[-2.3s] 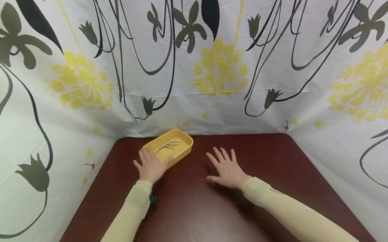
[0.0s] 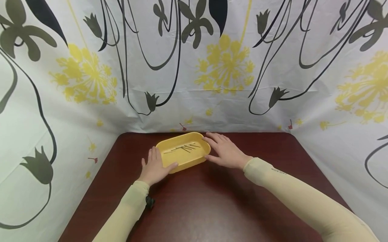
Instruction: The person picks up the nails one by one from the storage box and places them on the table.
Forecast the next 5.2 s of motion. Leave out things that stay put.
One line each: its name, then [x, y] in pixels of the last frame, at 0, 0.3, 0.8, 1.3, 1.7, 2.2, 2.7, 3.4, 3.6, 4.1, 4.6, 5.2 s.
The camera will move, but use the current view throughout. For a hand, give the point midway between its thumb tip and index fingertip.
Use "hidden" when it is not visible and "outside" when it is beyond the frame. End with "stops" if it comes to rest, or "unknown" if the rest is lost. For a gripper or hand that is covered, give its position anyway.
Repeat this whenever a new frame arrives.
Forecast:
yellow plastic storage box: [182, 152] [188, 154] [193, 159] [198, 161] [201, 163] stops
left hand: [170, 155] [173, 156] [178, 159] unknown
right hand: [207, 147] [206, 147] [205, 148] [204, 153] [205, 157] [210, 160] [210, 160] [212, 159] [212, 159] [212, 160] [209, 157] [215, 152]

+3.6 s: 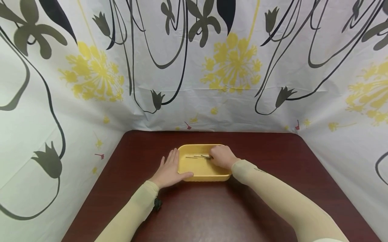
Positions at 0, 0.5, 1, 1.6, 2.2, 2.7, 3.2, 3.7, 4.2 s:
thin metal nail: hidden hidden hidden [217, 150] [230, 148] [243, 150] [257, 156] [264, 162] [265, 165]
right hand: [217, 159] [217, 159] [214, 156] [220, 151] [234, 149] [248, 151] [264, 158] [270, 165] [271, 167]

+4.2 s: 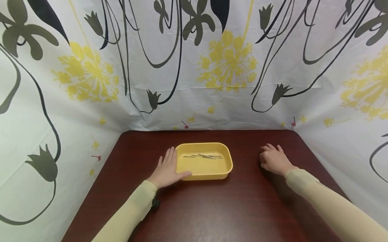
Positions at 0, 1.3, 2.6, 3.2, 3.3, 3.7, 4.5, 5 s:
right hand: [268, 164] [256, 150] [218, 151] [215, 157] stops

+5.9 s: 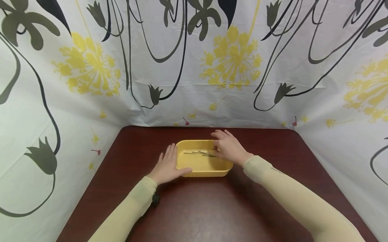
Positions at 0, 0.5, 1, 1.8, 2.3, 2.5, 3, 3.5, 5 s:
thin metal nail: [214, 150] [224, 149] [239, 150] [257, 158] [262, 163] [261, 163] [261, 163] hidden hidden
right hand: [218, 152] [229, 150] [243, 151] [264, 160] [268, 165] [267, 165] [266, 164] [262, 158] [229, 140]

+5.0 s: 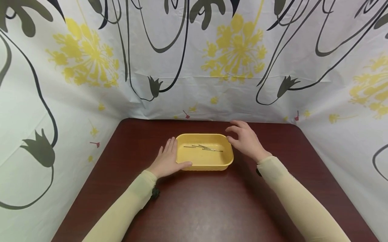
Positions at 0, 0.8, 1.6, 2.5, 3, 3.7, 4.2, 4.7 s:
thin metal nail: [217, 151] [217, 151] [217, 151] [214, 151] [215, 150] [219, 146] [224, 141] [239, 141]
right hand: [230, 135] [217, 146] [221, 152] [220, 150] [221, 151] [222, 145] [233, 144] [248, 145]

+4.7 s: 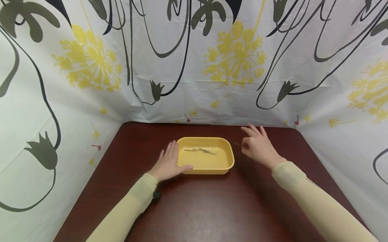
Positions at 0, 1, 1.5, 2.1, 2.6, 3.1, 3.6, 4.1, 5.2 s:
thin metal nail: [239, 145] [256, 158] [256, 162] [257, 162] stops
right hand: [248, 149] [264, 163] [263, 166] [264, 164] [262, 154] [254, 145] [238, 140] [223, 140] [215, 153]

